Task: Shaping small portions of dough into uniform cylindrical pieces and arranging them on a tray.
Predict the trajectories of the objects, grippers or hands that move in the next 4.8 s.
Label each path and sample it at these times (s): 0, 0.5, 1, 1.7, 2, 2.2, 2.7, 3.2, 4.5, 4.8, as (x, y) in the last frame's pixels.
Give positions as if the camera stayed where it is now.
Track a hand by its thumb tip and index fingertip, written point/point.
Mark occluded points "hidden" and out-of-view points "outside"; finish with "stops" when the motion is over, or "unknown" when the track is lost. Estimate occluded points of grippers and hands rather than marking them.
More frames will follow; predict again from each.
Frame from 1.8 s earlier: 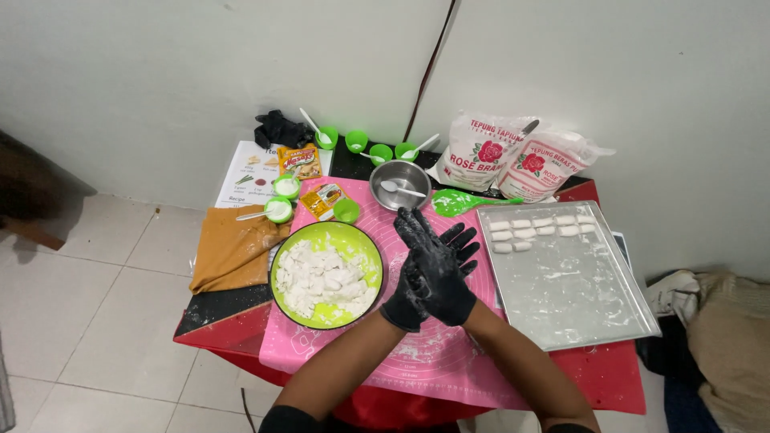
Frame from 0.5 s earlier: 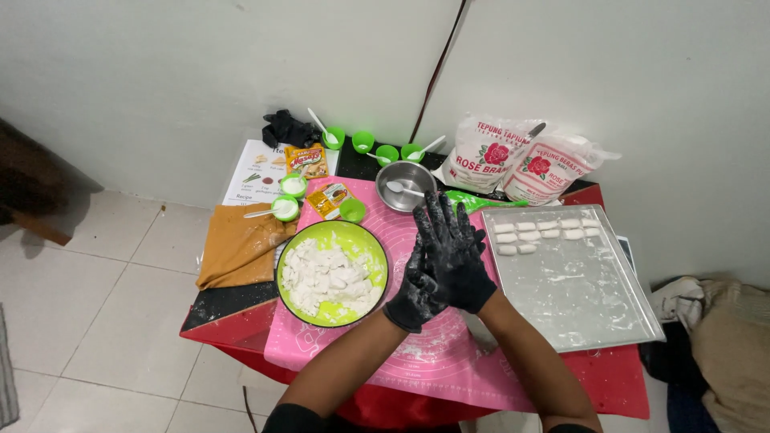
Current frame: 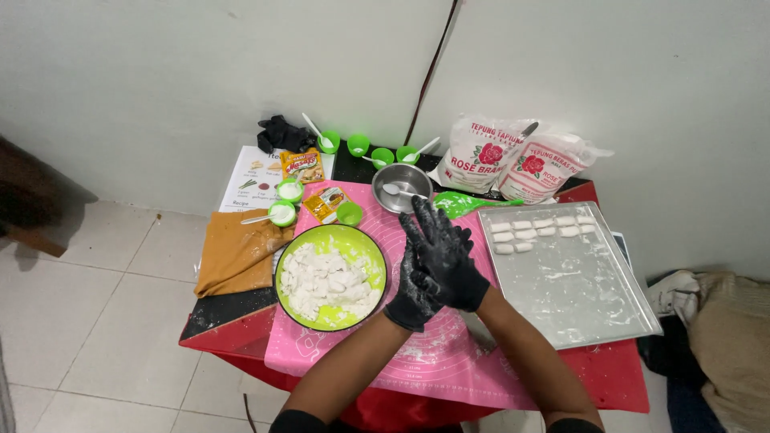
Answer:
small white dough piece: hidden hidden hidden hidden hidden (445, 265) (435, 268) (424, 270) hidden (484, 221)
left hand: (391, 253)/(422, 217) (417, 249)/(428, 216) (412, 238)/(440, 230) (408, 236)/(440, 222) (412, 235)/(442, 227) (412, 230)/(449, 231) (416, 244)/(435, 226) (396, 225)/(438, 214) (391, 230)/(436, 216) (392, 230)/(436, 217)
right hand: (401, 258)/(422, 213) (401, 266)/(410, 211) (399, 272)/(410, 210) (402, 263)/(404, 205) (414, 259)/(429, 195) (432, 241)/(444, 185) (402, 238)/(423, 208) (422, 289)/(423, 263) (489, 198)/(491, 236) (488, 194)/(483, 223)

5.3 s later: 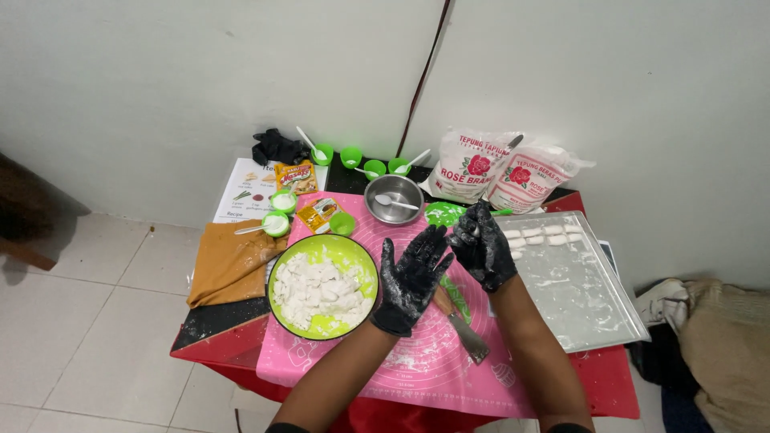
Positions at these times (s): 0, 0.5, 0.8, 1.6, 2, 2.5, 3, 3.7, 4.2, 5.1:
small white dough piece: (470, 230) (467, 230) (465, 230) (455, 228) (449, 228) (454, 234) (459, 240) hidden hidden hidden
left hand: (385, 241)/(428, 228) (388, 241)/(429, 230) (391, 241)/(426, 232) (389, 241)/(428, 232) (391, 242)/(425, 236) (392, 240)/(428, 233) (391, 239)/(427, 234) (392, 241)/(432, 232) (390, 238)/(424, 236) (400, 235)/(439, 231)
right hand: (478, 206)/(471, 218) (489, 207)/(490, 242) (476, 208)/(469, 228) (473, 211)/(478, 246) (452, 217)/(441, 213) (468, 211)/(473, 243) (450, 218)/(450, 230) (465, 221)/(469, 251) (399, 246)/(430, 223) (401, 276)/(398, 217)

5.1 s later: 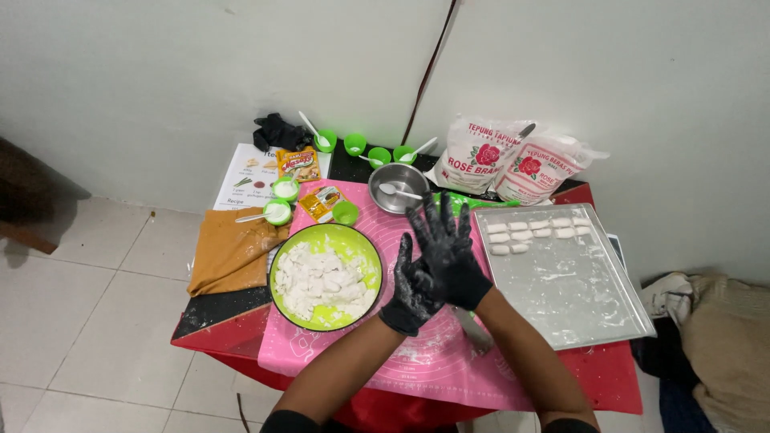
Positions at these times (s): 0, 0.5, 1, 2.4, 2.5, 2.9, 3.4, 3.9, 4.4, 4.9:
left hand: (406, 227)/(447, 224) (385, 286)/(397, 223) (405, 240)/(428, 214) (407, 333)/(418, 307) (414, 339)/(419, 310) (384, 331)/(393, 296) (370, 337)/(385, 295) (362, 338)/(384, 300) (369, 330)/(387, 299) (360, 331)/(384, 296)
right hand: (406, 269)/(406, 209) (405, 276)/(408, 212) (409, 265)/(418, 205) (412, 337)/(410, 324) (420, 341)/(413, 326) (387, 331)/(399, 291) (390, 335)/(403, 297) (384, 298)/(390, 259) (382, 310)/(389, 269) (398, 282)/(403, 249)

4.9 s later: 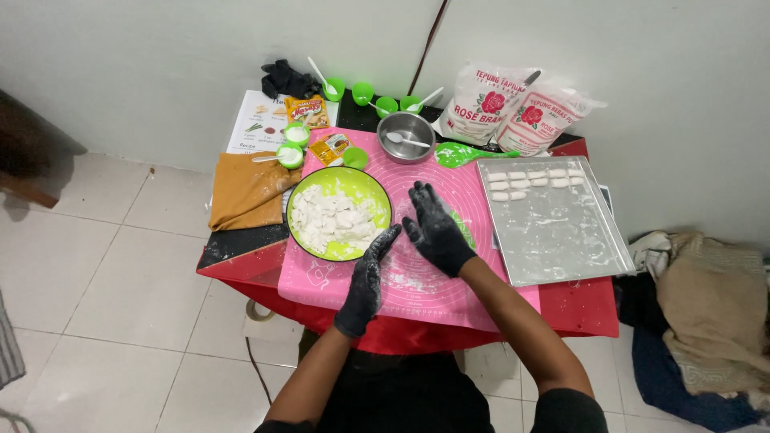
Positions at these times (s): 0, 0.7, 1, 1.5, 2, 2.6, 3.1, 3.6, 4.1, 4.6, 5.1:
wooden-handled metal scraper: (466, 246) (466, 246) (466, 246) (466, 246) (466, 246) (466, 246) (466, 246) (459, 232) (462, 225) (507, 233) (484, 248)
left hand: (374, 254)/(394, 228) (371, 264)/(392, 230) (381, 260)/(398, 231) (435, 291)/(433, 249) (434, 306)/(437, 261) (436, 304)/(441, 259) (435, 314)/(443, 262) (430, 299)/(437, 258) (433, 312)/(440, 272) (432, 308)/(440, 262) (425, 278)/(423, 252)
right hand: (405, 221)/(410, 190) (394, 265)/(404, 229) (421, 225)/(418, 192) (461, 235)/(469, 204) (463, 238)/(469, 207) (449, 240)/(449, 214) (446, 241)/(447, 215) (444, 236)/(448, 214) (446, 232)/(454, 213) (502, 227)/(521, 192) (469, 251)/(480, 212)

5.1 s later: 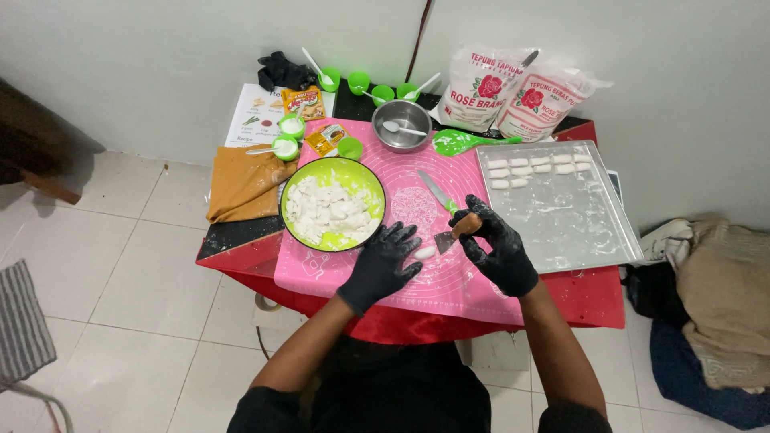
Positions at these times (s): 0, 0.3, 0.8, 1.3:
right hand: (463, 238)/(473, 198) (459, 234)/(467, 194) (453, 238)/(457, 199) (449, 239)/(453, 201)

